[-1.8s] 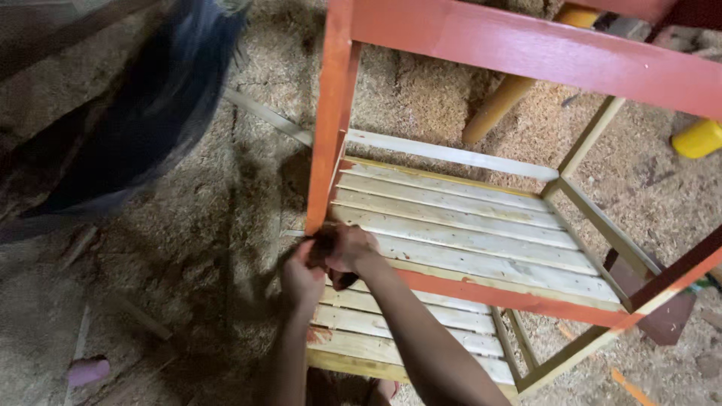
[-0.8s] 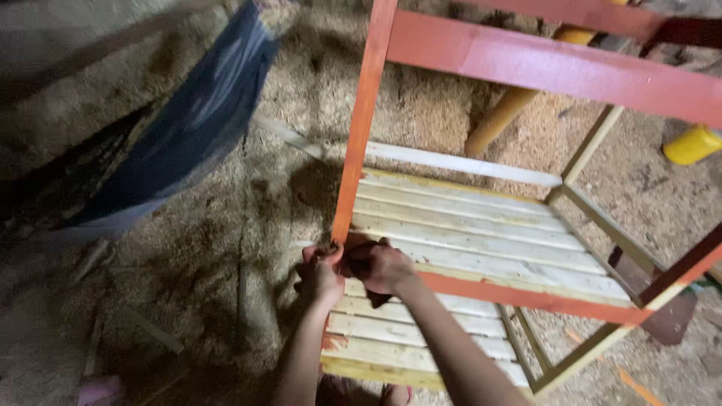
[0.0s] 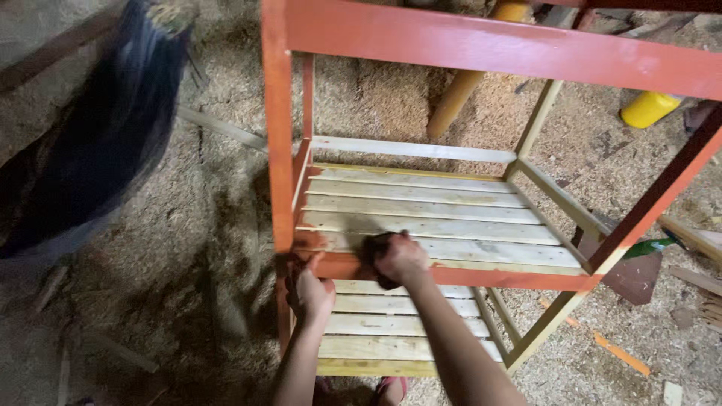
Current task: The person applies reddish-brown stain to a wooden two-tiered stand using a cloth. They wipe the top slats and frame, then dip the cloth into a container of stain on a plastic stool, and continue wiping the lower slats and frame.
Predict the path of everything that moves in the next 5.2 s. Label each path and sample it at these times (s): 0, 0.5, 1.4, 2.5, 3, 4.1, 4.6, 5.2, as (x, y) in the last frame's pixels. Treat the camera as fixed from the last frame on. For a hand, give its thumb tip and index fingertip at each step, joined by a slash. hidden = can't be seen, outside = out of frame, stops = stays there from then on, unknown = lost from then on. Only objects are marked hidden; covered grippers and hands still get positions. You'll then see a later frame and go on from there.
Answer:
reddish-brown stained cloth: (381, 257) (367, 234) (472, 247) (529, 215) (534, 243) hidden (573, 275) (539, 290)
left hand: (328, 272)/(321, 235) (345, 260)/(332, 222) (441, 249)/(439, 231) (488, 257)/(486, 242) (499, 257)/(498, 242) (459, 256)/(459, 246) (486, 269)/(487, 256) (529, 268)/(513, 247)
right hand: (369, 250)/(383, 238) (361, 246)/(349, 226) (483, 246)/(463, 238) (537, 210)/(551, 193) (532, 232)/(535, 216) (448, 244)/(454, 222) (594, 266)/(583, 256) (540, 296)/(542, 269)

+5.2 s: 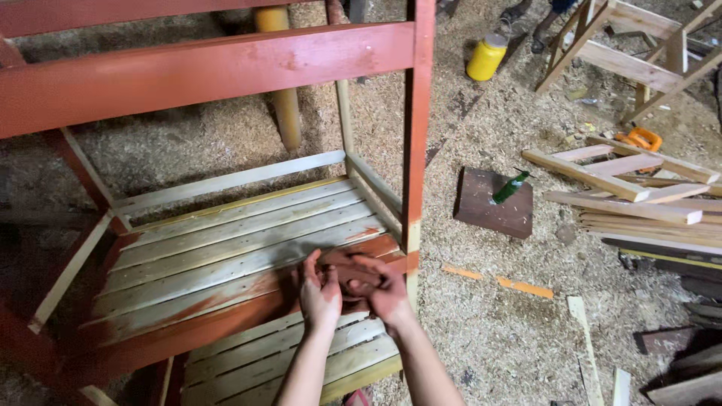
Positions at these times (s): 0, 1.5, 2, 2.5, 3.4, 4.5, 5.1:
reddish-brown stained cloth: (350, 274) outside outside outside outside outside outside
left hand: (332, 257)/(316, 240) outside outside outside outside outside outside
right hand: (349, 281)/(350, 252) outside outside outside outside outside outside

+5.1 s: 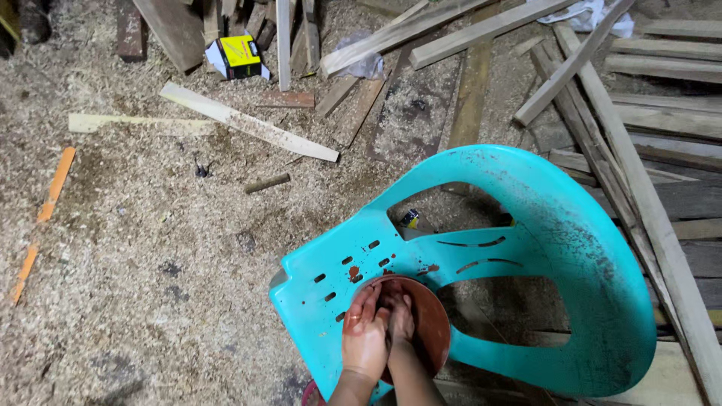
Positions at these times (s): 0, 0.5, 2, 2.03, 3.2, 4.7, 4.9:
reddish-brown stained cloth: (389, 297) (389, 296) (402, 318) (403, 318) (395, 313) (392, 305) (375, 306)
left hand: (383, 317)/(384, 310) (386, 318)/(387, 312) (362, 281)/(397, 276) (365, 281)/(393, 276) (366, 278)/(369, 277) (417, 311)/(385, 287) (402, 296)/(384, 284)
right hand: (393, 277)/(384, 274) (373, 277)/(380, 275) (411, 316)/(388, 280) (412, 308)/(389, 280) (379, 290)/(379, 275) (400, 286)/(385, 268) (401, 283)/(386, 287)

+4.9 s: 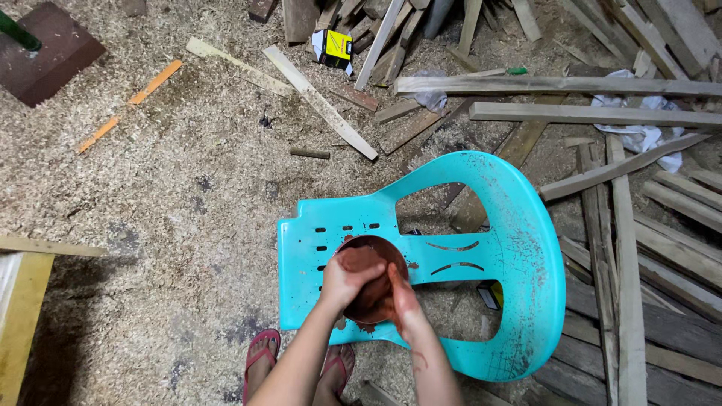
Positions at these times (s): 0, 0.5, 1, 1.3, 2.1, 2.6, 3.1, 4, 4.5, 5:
reddish-brown stained cloth: (363, 263) (364, 277) (376, 279) (372, 279) (370, 269) (372, 274) (364, 265) (376, 267) (386, 283) (375, 260)
left hand: (387, 263)/(377, 252) (360, 250)/(357, 247) (377, 249)/(373, 252) (390, 252)/(390, 259) (384, 262)/(376, 247) (376, 289)/(382, 274) (373, 267)/(366, 242) (413, 243)/(403, 258) (406, 261)/(394, 257) (400, 245)/(376, 242)
right hand: (390, 258)/(376, 264) (402, 241)/(373, 246) (367, 272)/(373, 265) (362, 289)/(367, 276) (414, 244)/(398, 233) (389, 239)/(363, 244) (392, 239)/(372, 234) (344, 310)/(360, 310) (322, 309)/(317, 300) (352, 298)/(350, 293)

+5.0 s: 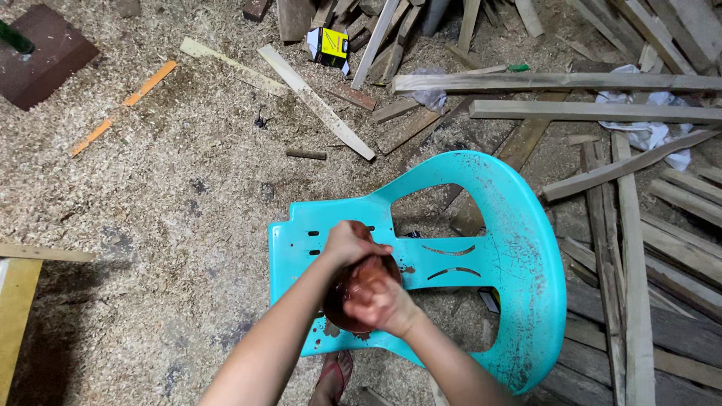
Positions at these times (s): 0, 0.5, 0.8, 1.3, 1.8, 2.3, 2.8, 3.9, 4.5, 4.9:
reddish-brown stained cloth: (367, 266) (357, 249) (366, 267) (361, 275) (370, 289) (377, 294) (383, 297) (355, 270) (114, 296) outside
left hand: (393, 250)/(368, 246) (363, 233)/(353, 226) (359, 265)/(353, 248) (372, 236)/(377, 254) (416, 257)/(400, 277) (403, 256)/(397, 263) (403, 261)/(390, 269) (329, 269)/(324, 235) (65, 260)/(114, 244) outside
right hand: (340, 306)/(338, 301) (395, 246)/(382, 259) (398, 230)/(379, 229) (354, 288)/(347, 285) (332, 356)/(339, 352) (317, 327)/(306, 312) (311, 320)/(296, 303) (395, 237)/(383, 242) (127, 330)/(134, 290) outside

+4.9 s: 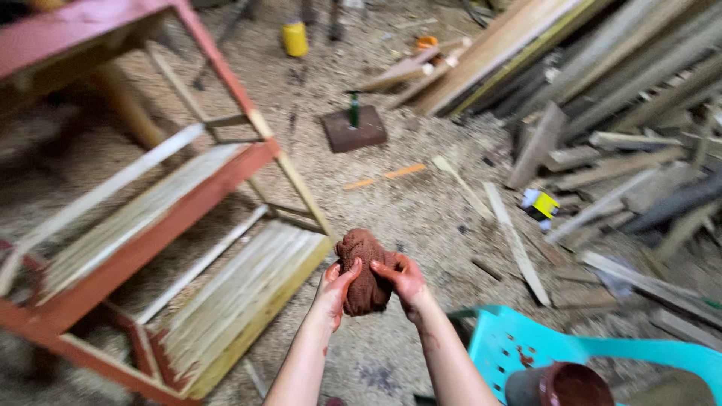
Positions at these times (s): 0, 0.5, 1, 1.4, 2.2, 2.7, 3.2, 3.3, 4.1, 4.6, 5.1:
reddish-brown stained cloth: (363, 273) (286, 253) (293, 232) (291, 196) (236, 189) (227, 193) (223, 200) (223, 198) (199, 185) (185, 208) (184, 213)
left hand: (360, 255)/(362, 251) (274, 232)/(248, 232) (268, 209)/(235, 217) (254, 182)/(220, 198) (188, 178)/(166, 173) (185, 163)/(169, 179) (188, 150)/(201, 144) (187, 154)/(200, 151) (174, 178)/(189, 165) (155, 196)/(168, 194) (155, 181)/(168, 193)
right hand: (370, 262)/(371, 257) (290, 258)/(286, 226) (309, 195)/(304, 194) (307, 152)/(305, 161) (263, 154)/(273, 149) (215, 143)/(220, 150) (194, 150)/(190, 146) (195, 152)/(193, 157) (207, 149)/(184, 172) (183, 180)/(183, 189) (175, 187)/(168, 185)

